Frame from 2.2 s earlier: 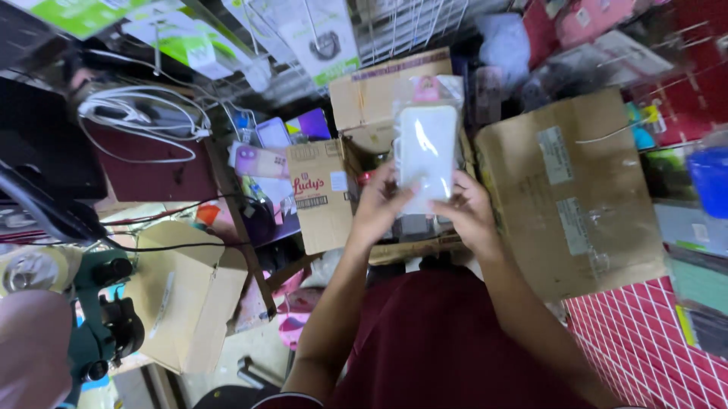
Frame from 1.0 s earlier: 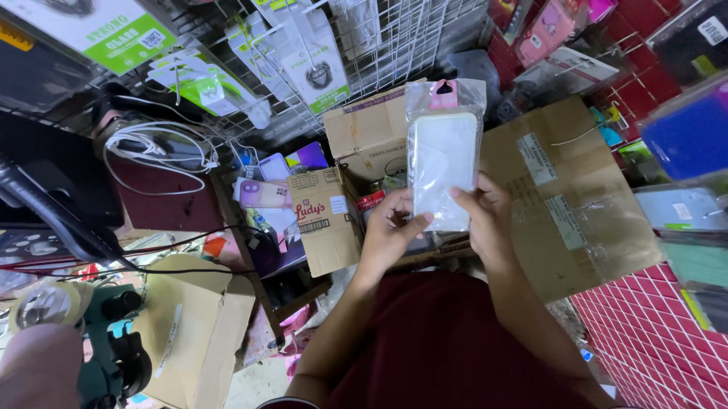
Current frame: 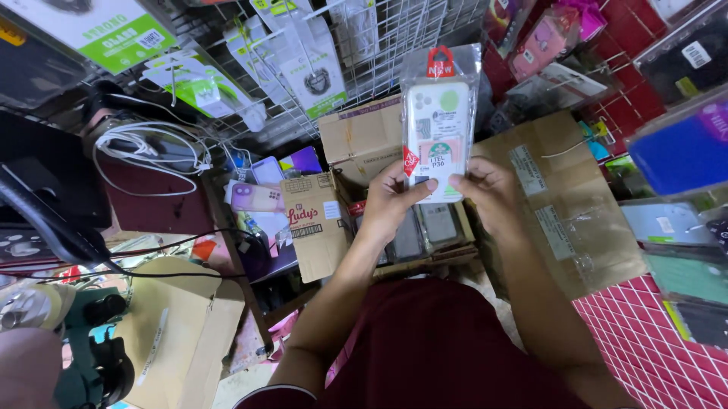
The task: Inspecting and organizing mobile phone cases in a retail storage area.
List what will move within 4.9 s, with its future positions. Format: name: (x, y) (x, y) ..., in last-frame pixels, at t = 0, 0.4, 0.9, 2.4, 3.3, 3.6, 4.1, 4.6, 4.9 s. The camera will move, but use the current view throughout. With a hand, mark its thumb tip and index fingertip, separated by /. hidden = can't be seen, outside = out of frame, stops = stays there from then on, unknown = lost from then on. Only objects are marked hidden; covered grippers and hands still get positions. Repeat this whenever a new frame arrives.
packaged white phone case with sticker print: (439, 134) (447, 132) (616, 78) outside hidden hidden hidden (626, 83) (626, 83)
packaged green basketball phone case: (438, 222) (438, 222) (438, 222) (438, 222) (438, 222) (422, 207) (408, 200) (379, 161) (394, 168)
left hand: (433, 185)/(431, 162) (432, 178)/(430, 160) (527, 113)/(543, 84) (633, 70)/(638, 35) (375, 218)/(376, 212) (415, 224)/(409, 227) (402, 217)/(400, 215) (372, 189)/(367, 182) (382, 195)/(378, 186)
right hand: (455, 179)/(453, 168) (462, 178)/(463, 165) (543, 222)/(542, 205) (563, 361)/(557, 349) (434, 217)/(432, 207) (428, 228)/(427, 218) (419, 216)/(423, 198) (406, 219)/(406, 199) (409, 213)/(416, 210)

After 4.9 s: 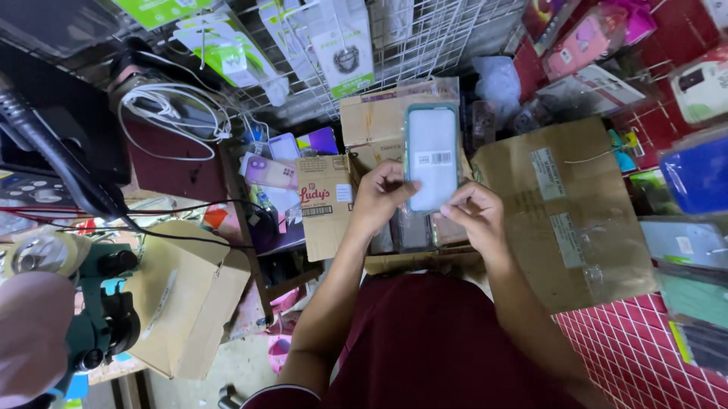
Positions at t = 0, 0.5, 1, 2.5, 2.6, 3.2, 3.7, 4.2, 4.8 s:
packaged green basketball phone case: (432, 157) (452, 149) (482, 140) (461, 161) (462, 162) (514, 150) (516, 151) (506, 150) (513, 148)
left hand: (418, 185)/(414, 175) (431, 219)/(441, 206) (448, 224)/(445, 215) (452, 226)/(453, 224) (452, 229)/(453, 226) (465, 222)/(460, 206) (469, 216)/(462, 213) (457, 207)/(452, 204) (439, 208)/(438, 205)
right hand: (444, 207)/(452, 205) (455, 212)/(463, 208) (466, 208)/(475, 207) (484, 227)/(485, 216) (475, 227)/(483, 204) (476, 219)/(495, 205) (476, 215)/(496, 204) (471, 212)/(487, 203) (468, 212)/(487, 202)

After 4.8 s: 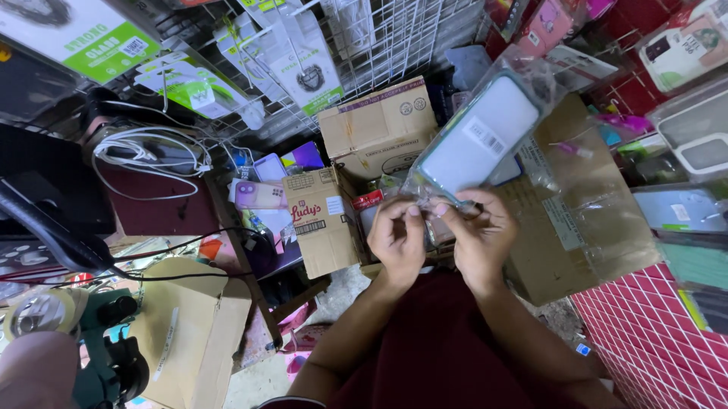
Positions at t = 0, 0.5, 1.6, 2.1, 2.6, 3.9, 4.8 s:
packaged green basketball phone case: (480, 136) (499, 134) (476, 148) (479, 153) (481, 150) (483, 160) (631, 182)
left hand: (414, 207)/(412, 205) (428, 207)/(416, 194) (452, 225)/(447, 192) (447, 219)/(443, 207) (449, 201)/(443, 200) (461, 210)/(430, 163) (581, 198)/(588, 170)
right hand: (442, 207)/(460, 195) (456, 205)/(472, 193) (465, 212)/(474, 211) (478, 214)/(481, 212) (473, 210)/(481, 212) (482, 191)/(498, 170) (618, 222)/(645, 208)

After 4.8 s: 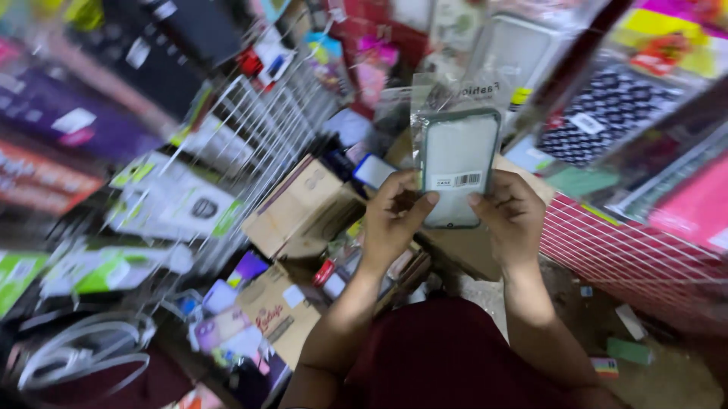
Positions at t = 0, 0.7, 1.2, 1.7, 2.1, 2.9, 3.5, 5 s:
packaged green basketball phone case: (457, 167) (499, 183) (481, 132) (422, 99) (408, 114) (421, 112) (475, 78) (477, 76)
left hand: (434, 197)/(425, 176) (482, 194)/(494, 165) (465, 146)/(467, 123) (410, 111)/(411, 81) (397, 124)/(395, 91) (409, 120)/(408, 91) (459, 82)/(465, 48) (386, 122)/(378, 114)
right hand: (472, 198)/(481, 178) (518, 184)/(480, 187) (491, 180)/(499, 153) (435, 150)/(443, 130) (505, 64)/(532, 8) (493, 54)/outside (535, 54)/(570, 9) (469, 157)/(478, 147)

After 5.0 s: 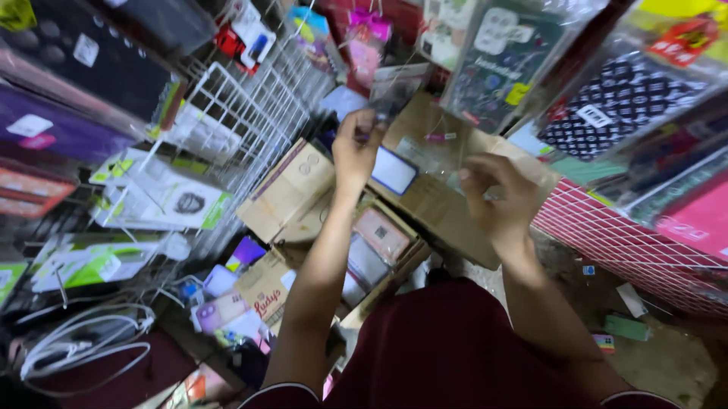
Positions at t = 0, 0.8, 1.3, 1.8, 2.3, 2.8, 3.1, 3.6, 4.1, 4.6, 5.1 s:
blue phone case: (392, 170) (363, 166) (341, 182) (302, 224) (362, 260) (352, 269) (342, 272) (332, 273) (322, 274) (317, 283) (316, 284)
clear plastic sleeve with pink header: (438, 142) (438, 142) (402, 145) (389, 141) (393, 139) (403, 135) (393, 139) (391, 133) (325, 170) (377, 128) (379, 140)
left hand: (381, 125)/(373, 117) (379, 185)/(364, 196) (354, 204)/(352, 203) (318, 236)/(319, 226) (375, 252)/(374, 241) (357, 260)/(358, 251) (350, 258)/(350, 249) (345, 257)/(346, 244) (332, 259)/(331, 245) stops
right hand: (471, 169)/(480, 159) (442, 163)/(459, 160) (420, 166)/(420, 158) (394, 166)/(383, 171) (375, 170)/(369, 183) (383, 158)/(372, 171) (369, 170)/(362, 180) (369, 171)/(340, 167) (427, 192)/(403, 219) (386, 186)/(374, 195) (391, 190)/(378, 198)

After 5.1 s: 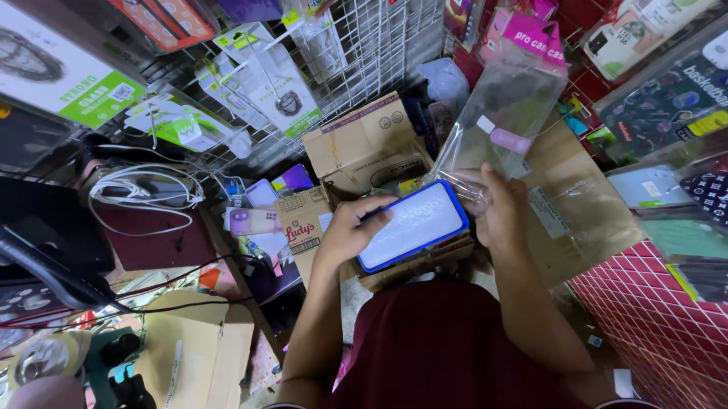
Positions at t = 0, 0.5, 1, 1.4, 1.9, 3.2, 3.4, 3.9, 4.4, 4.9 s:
blue phone case: (411, 226) (416, 217) (418, 223) (421, 223) (432, 221) (449, 211) (465, 208) (476, 187) (483, 149) (473, 151)
clear plastic sleeve with pink header: (503, 114) (507, 110) (504, 115) (509, 119) (497, 109) (508, 112) (507, 117) (498, 134) (483, 143) (474, 139)
left hand: (391, 214)/(394, 199) (391, 207)/(394, 193) (391, 216)/(396, 204) (394, 217)/(395, 202) (402, 217)/(403, 203) (412, 209)/(411, 200) (433, 217)/(413, 185) (450, 256)/(446, 211) (456, 266)/(461, 221) (441, 218)/(440, 210)
right hand: (487, 171)/(466, 173) (471, 182)/(467, 171) (483, 189)/(468, 189) (477, 197)/(477, 218) (468, 209)/(460, 212) (490, 184)/(473, 134) (512, 176)/(477, 94) (510, 169)/(482, 101) (503, 183)/(452, 135) (483, 183)/(461, 147)

